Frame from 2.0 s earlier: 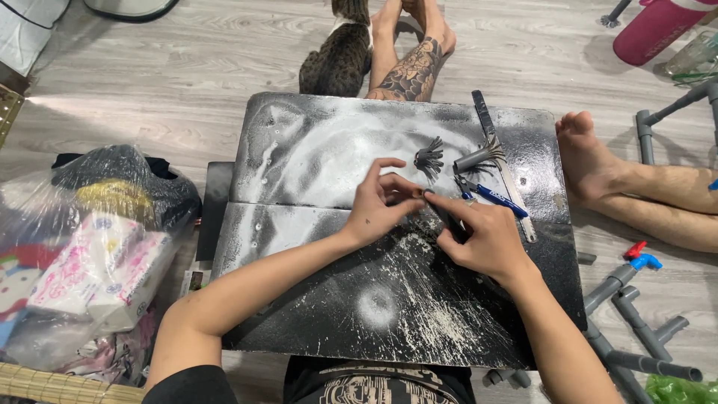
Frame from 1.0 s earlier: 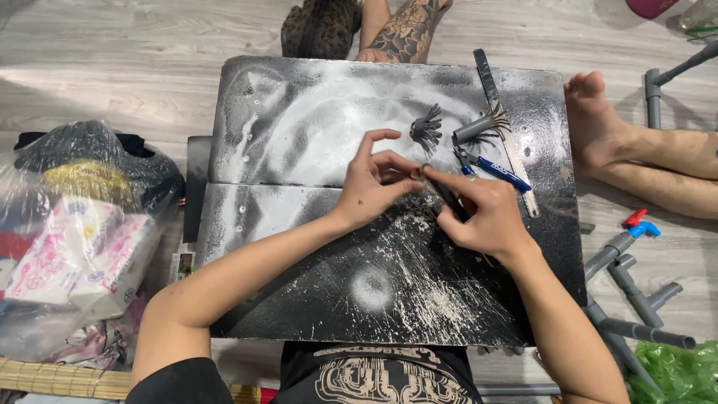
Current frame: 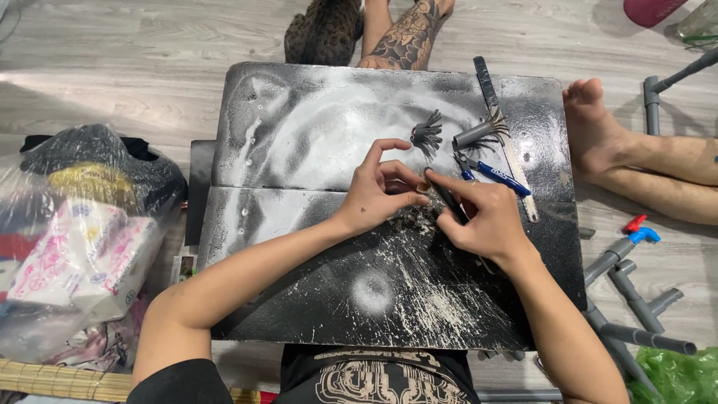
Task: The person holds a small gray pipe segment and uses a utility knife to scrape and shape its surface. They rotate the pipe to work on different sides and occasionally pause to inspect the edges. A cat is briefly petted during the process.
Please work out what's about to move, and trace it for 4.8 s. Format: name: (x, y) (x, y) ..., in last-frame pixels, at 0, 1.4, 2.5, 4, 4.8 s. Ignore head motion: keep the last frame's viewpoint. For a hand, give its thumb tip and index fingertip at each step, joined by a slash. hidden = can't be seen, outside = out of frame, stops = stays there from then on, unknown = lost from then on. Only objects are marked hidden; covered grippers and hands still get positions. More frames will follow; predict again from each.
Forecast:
small gray pipe ring: (423, 186) (419, 174) stops
flat dark gray scraping blade: (454, 209) (451, 208) (453, 196) (455, 184) (454, 187)
left hand: (428, 199)/(409, 147) (423, 186)/(407, 148) (422, 181)/(416, 163) (418, 170)/(422, 170) (423, 184)/(419, 163)
right hand: (446, 212)/(431, 176) (446, 215)/(430, 173) (453, 201)/(429, 175) (459, 190)/(440, 166) (456, 192)/(431, 178)

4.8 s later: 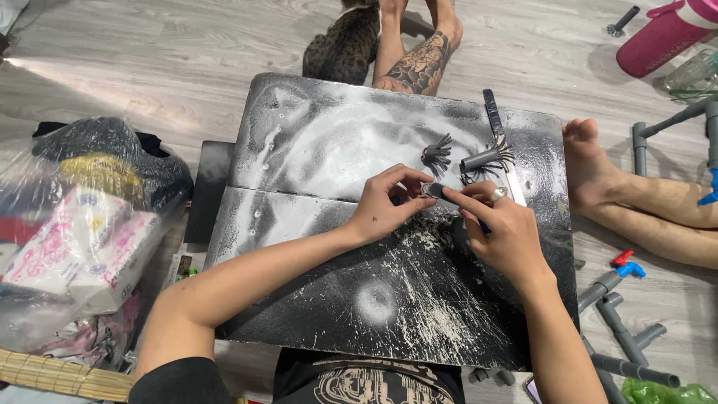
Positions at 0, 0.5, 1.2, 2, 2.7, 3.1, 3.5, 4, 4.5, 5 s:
flat dark gray scraping blade: (464, 204) (465, 207) (467, 206) (467, 215) (464, 221) (467, 221) (465, 220) (459, 226) stops
left hand: (434, 199)/(432, 179) (431, 195)/(433, 176) (429, 189)/(435, 184) (436, 202)/(438, 188) (435, 200)/(437, 182) (434, 201)/(433, 182) (438, 205)/(438, 190) (439, 210)/(439, 195) stops
right hand: (466, 209)/(443, 193) (465, 214)/(445, 196) (462, 208)/(454, 200) (452, 210)/(449, 191) (447, 216)/(445, 200) (453, 213)/(453, 195) (451, 212)/(450, 195) (443, 221)/(443, 200) stops

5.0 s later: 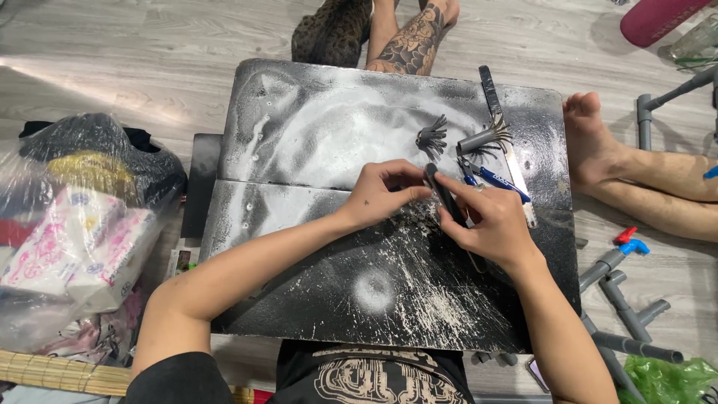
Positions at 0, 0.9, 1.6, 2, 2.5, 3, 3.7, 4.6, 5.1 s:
left hand: (431, 194)/(428, 180) (430, 188)/(429, 167) (429, 187)/(426, 160) (428, 192)/(424, 165) (430, 189)/(420, 155) (429, 188)/(418, 159) (426, 183)/(418, 164) (423, 185)/(419, 185) (413, 185)/(420, 189)
right hand: (441, 208)/(440, 175) (435, 211)/(434, 170) (439, 205)/(438, 172) (439, 207)/(438, 173) (437, 207)/(432, 173) (453, 197)/(450, 163) (449, 195)/(450, 165) (434, 210)/(435, 174) (443, 214)/(434, 176)

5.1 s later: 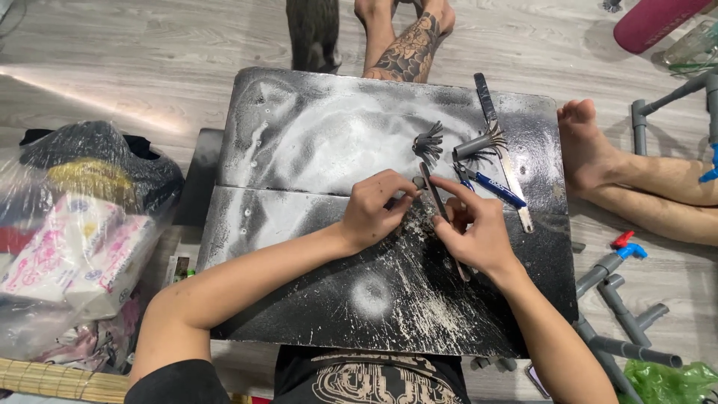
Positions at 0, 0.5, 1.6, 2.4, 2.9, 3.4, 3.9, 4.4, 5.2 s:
left hand: (410, 190)/(417, 194) (424, 204)/(435, 209) (424, 196)/(425, 179) (422, 187)/(419, 172) (421, 190)/(421, 174) (421, 196)/(422, 179) (414, 183)/(408, 163) (419, 193)/(421, 173) (415, 184)/(408, 168)
right hand: (440, 219)/(431, 181) (454, 212)/(443, 175) (434, 221)/(431, 180) (437, 219)/(432, 179) (442, 210)/(439, 173) (439, 215)/(432, 177) (440, 212)/(434, 175) (435, 216)/(428, 177) (436, 218)/(425, 180)

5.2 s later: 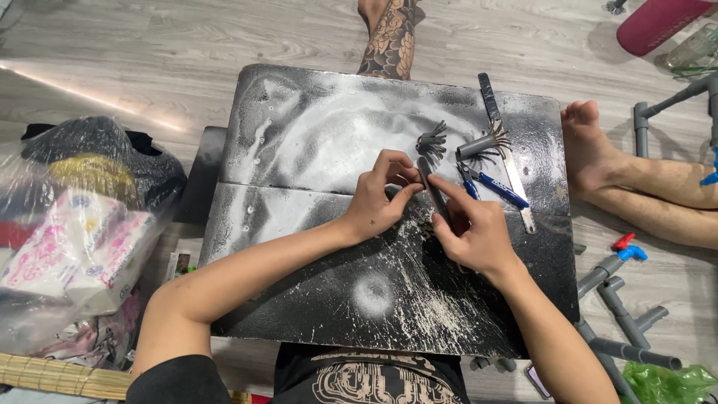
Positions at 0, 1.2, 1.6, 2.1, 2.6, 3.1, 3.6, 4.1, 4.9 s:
small gray pipe ring: (422, 180) (426, 187) (429, 194) (424, 189) (425, 187) (426, 186) (431, 182) (436, 197) (432, 200)
flat dark gray scraping blade: (443, 209) (445, 204) (447, 202) (447, 202) (444, 207) (448, 202) (478, 193) (469, 199) (465, 204)
left hand: (418, 182)/(412, 166) (422, 189)/(416, 168) (425, 195)/(422, 173) (423, 191)/(418, 166) (422, 191)/(422, 168) (424, 189)/(417, 167) (427, 187)/(416, 156) (429, 201)/(424, 175) (426, 203)/(430, 185)
right hand: (439, 217)/(429, 178) (443, 210)/(433, 173) (443, 206)/(435, 169) (445, 207)/(434, 171) (441, 213)/(429, 177) (450, 207)/(440, 169) (458, 198)/(452, 186) (441, 210)/(442, 203) (438, 215)/(442, 211)

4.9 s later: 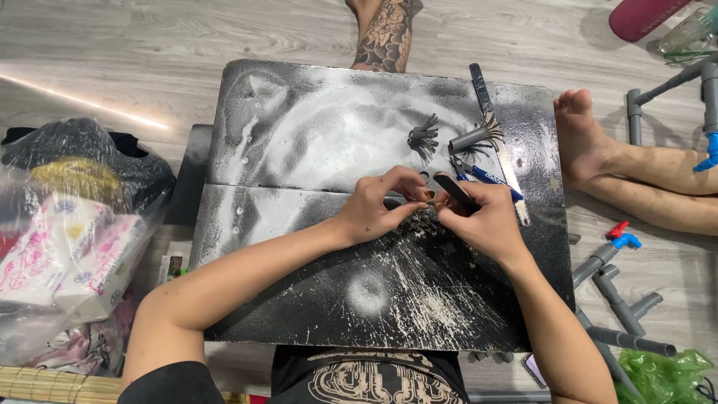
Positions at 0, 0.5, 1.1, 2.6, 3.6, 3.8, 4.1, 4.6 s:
small gray pipe ring: (429, 196) (428, 184) (425, 183) (419, 181) (412, 173) (403, 156) (409, 163) (410, 168)
flat dark gray scraping blade: (462, 200) (465, 188) (462, 202) (463, 198) (450, 198) (451, 197) (456, 195) (446, 200)
left hand: (423, 200)/(426, 181) (424, 190)/(420, 175) (423, 189)/(422, 171) (421, 189)/(416, 159) (416, 180)/(407, 147) (404, 164)/(390, 137) (411, 171)/(392, 142) (413, 174)/(392, 155)
right hand: (435, 211)/(439, 207) (458, 194)/(458, 184) (441, 199)/(433, 192) (447, 198)/(458, 179) (438, 202)/(433, 172) (441, 200)/(434, 174) (441, 195)/(433, 167) (430, 201)/(427, 172)

